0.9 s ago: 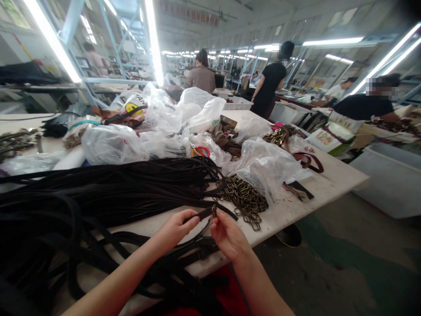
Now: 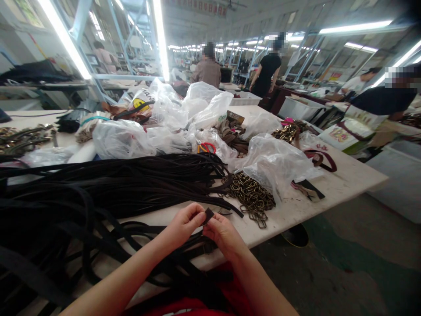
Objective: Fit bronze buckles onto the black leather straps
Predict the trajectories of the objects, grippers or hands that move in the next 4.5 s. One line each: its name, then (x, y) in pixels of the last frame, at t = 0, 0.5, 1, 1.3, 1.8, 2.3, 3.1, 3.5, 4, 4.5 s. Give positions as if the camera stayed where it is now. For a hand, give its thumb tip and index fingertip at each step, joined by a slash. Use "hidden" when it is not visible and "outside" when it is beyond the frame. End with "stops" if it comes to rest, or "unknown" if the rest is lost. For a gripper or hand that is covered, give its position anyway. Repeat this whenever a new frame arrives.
black leather strap: (207, 216) (211, 218) (198, 216) (200, 218) (210, 226) (193, 241) (193, 237) stops
bronze buckle: (211, 218) (206, 216) (202, 215) (206, 215) (216, 221) (208, 233) stops
black leather strap: hidden hidden hidden hidden hidden hidden (189, 207) (198, 197) (197, 205) (213, 209)
left hand: (206, 215)/(204, 222) (207, 219)/(207, 219) (196, 216)/(198, 219) (204, 222)/(204, 216) (209, 231)/(208, 225) (177, 238)/(175, 245) (174, 218)/(175, 219) (180, 206)/(188, 201) (186, 214)/(193, 210) (204, 211)/(205, 212)
right hand: (207, 217)/(207, 219) (205, 219)/(205, 217) (203, 218)/(203, 219) (208, 218)/(206, 219) (218, 222)/(220, 219) (213, 225)/(209, 218) (219, 212)/(215, 198) (220, 207)/(217, 192) (218, 211)/(212, 206) (247, 193)/(245, 192)

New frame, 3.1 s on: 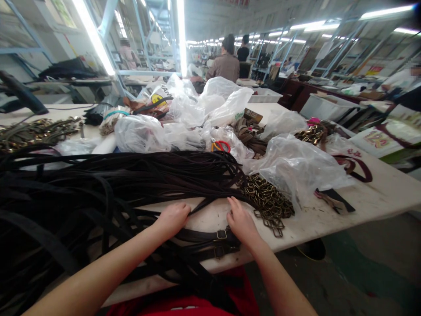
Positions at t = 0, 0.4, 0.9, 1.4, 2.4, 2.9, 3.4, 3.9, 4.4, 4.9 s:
black leather strap: (201, 205) (210, 196) (209, 205) (226, 211) (204, 200) (209, 202) (218, 203) (228, 219) (224, 210) (227, 221)
bronze buckle: hidden hidden hidden (260, 198) (218, 208) (221, 215) (235, 212) (235, 215) (237, 216) (234, 220)
left hand: (186, 215)/(186, 216) (192, 203)/(199, 199) (197, 212)/(205, 209) (217, 211)/(218, 212) (218, 204)/(214, 213) (218, 217)/(216, 215) (218, 205)/(224, 217) (226, 216)/(223, 222) (222, 211)/(219, 218) (224, 219)/(223, 224)
right hand: (232, 213)/(228, 198) (233, 208)/(230, 192) (230, 213)/(225, 207) (263, 197)/(261, 195) (217, 217)/(215, 216) (224, 214)/(223, 213) (238, 215)/(240, 213) (236, 222)/(237, 218) (236, 222)/(234, 219) (231, 222)/(229, 222)

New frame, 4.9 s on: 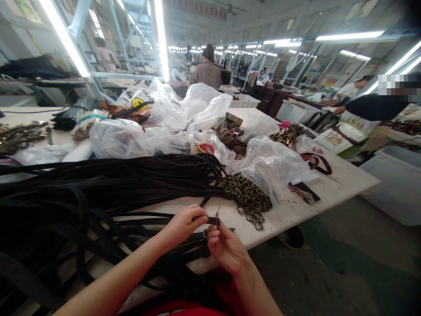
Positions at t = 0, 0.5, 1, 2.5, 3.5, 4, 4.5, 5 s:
black leather strap: (211, 220) (207, 218) (193, 213) (196, 232) hidden hidden hidden hidden
bronze buckle: (218, 219) (209, 213) (198, 212) (209, 232) stops
black leather strap: hidden hidden hidden (209, 203) (221, 207) (216, 206) (206, 208) (201, 207)
bronze buckle: hidden hidden hidden hidden (242, 210) (231, 206) (219, 218) (216, 213)
left hand: (208, 218)/(207, 223) (207, 219)/(210, 218) (194, 213)/(195, 212) (204, 210)/(206, 208) (219, 210)/(221, 221) (218, 216)/(216, 215) (219, 219)/(220, 216) (216, 215)/(211, 210)
right hand: (215, 220)/(213, 221) (207, 218)/(209, 218) (197, 216)/(201, 217) (218, 214)/(214, 210) (246, 213)/(244, 213) (237, 209)/(234, 209) (224, 218)/(219, 215) (219, 216)/(217, 211)

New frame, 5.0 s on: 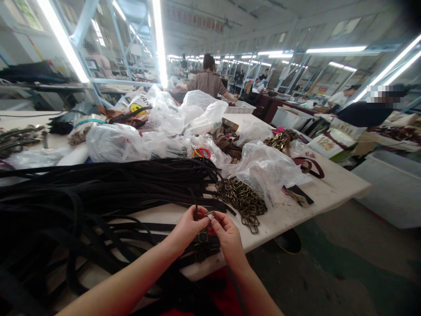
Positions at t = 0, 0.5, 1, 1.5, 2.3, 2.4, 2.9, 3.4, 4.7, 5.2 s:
black leather strap: (196, 211) (206, 206) (224, 216) (219, 223) (210, 219) (210, 220) (209, 226) (212, 230) (192, 241) (192, 241)
bronze buckle: (210, 216) (225, 214) (236, 212) (227, 223) (216, 219) (216, 220) (215, 224) (219, 227) (203, 242) (203, 242)
left hand: (210, 219)/(206, 214) (212, 208)/(215, 214) (222, 216)/(220, 221) (223, 223)/(223, 227) (213, 220)/(213, 217) (210, 220)/(213, 220) (211, 228)/(212, 229) (218, 237)/(218, 226) (208, 210)/(206, 210) (205, 211)/(204, 206)
right hand: (213, 219)/(211, 214) (228, 215)/(228, 215) (239, 215)/(239, 215) (229, 225)/(227, 222) (217, 223)/(216, 226) (215, 223)/(215, 226) (214, 228)/(216, 233) (221, 226)/(223, 219) (222, 225)/(217, 223) (247, 222)/(248, 224)

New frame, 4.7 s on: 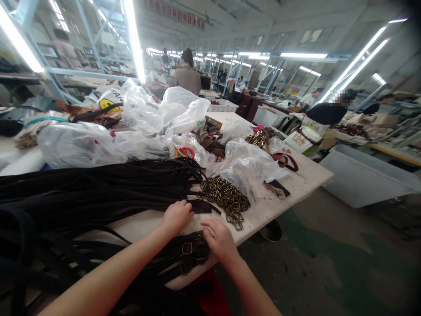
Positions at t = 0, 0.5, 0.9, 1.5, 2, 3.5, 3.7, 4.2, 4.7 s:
black leather strap: (199, 207) (199, 208) (199, 205) (200, 204) (193, 206) (206, 223) (205, 223) (207, 227) (200, 231)
bronze buckle: hidden (231, 219) (227, 217) (211, 219) (201, 220) (218, 219) (216, 221) hidden hidden
left hand: (193, 213)/(191, 213) (190, 214)/(189, 209) (189, 213)/(188, 210) (198, 212)/(196, 208) (197, 215)/(196, 219) (200, 226)/(194, 234) (199, 225)/(195, 233) (204, 231)/(209, 226) (198, 232)/(197, 233)
right hand: (207, 228)/(201, 226) (232, 221)/(233, 222) (228, 220)/(227, 221) (216, 227)/(212, 225) (203, 227)/(202, 228) (217, 214)/(218, 214) (216, 216)/(216, 216) (202, 226)/(202, 225) (199, 223)/(199, 225)

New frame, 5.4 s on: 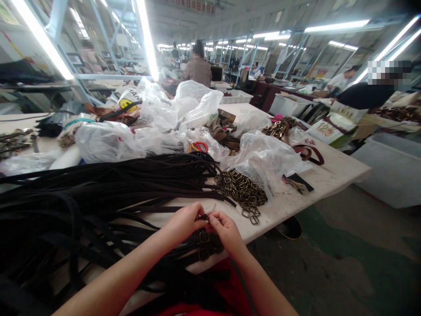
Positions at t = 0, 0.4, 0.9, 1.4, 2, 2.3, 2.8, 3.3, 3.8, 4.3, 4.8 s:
black leather strap: (202, 217) (205, 216) (209, 221) (203, 220) (190, 225) (191, 226) hidden hidden hidden hidden hidden
bronze buckle: (207, 217) (210, 217) (215, 218) (219, 221) hidden hidden hidden hidden hidden hidden hidden
black leather strap: hidden hidden hidden hidden (178, 194) (196, 201) (210, 198) (223, 202) (227, 210) (227, 214) (226, 203)
bronze buckle: hidden hidden hidden hidden hidden hidden hidden hidden (251, 209) (254, 215) (229, 212)
left hand: (204, 222)/(202, 218) (207, 224)/(206, 211) (211, 226)/(211, 218) (189, 221)/(185, 218) (166, 208)/(165, 208) (186, 215)/(182, 212) (199, 212)/(212, 207) (212, 209)/(219, 207) (226, 215)/(225, 218) (225, 217)/(223, 221) (225, 209)/(222, 214)
right hand: (210, 217)/(208, 220) (212, 218)/(211, 214) (215, 220)/(217, 216) (232, 218)/(230, 214) (213, 223)/(212, 221) (206, 223)/(206, 224) (225, 200)/(222, 193) (237, 198)/(232, 193) (257, 215)/(253, 213) (258, 218)/(260, 221) (238, 215)/(234, 214)

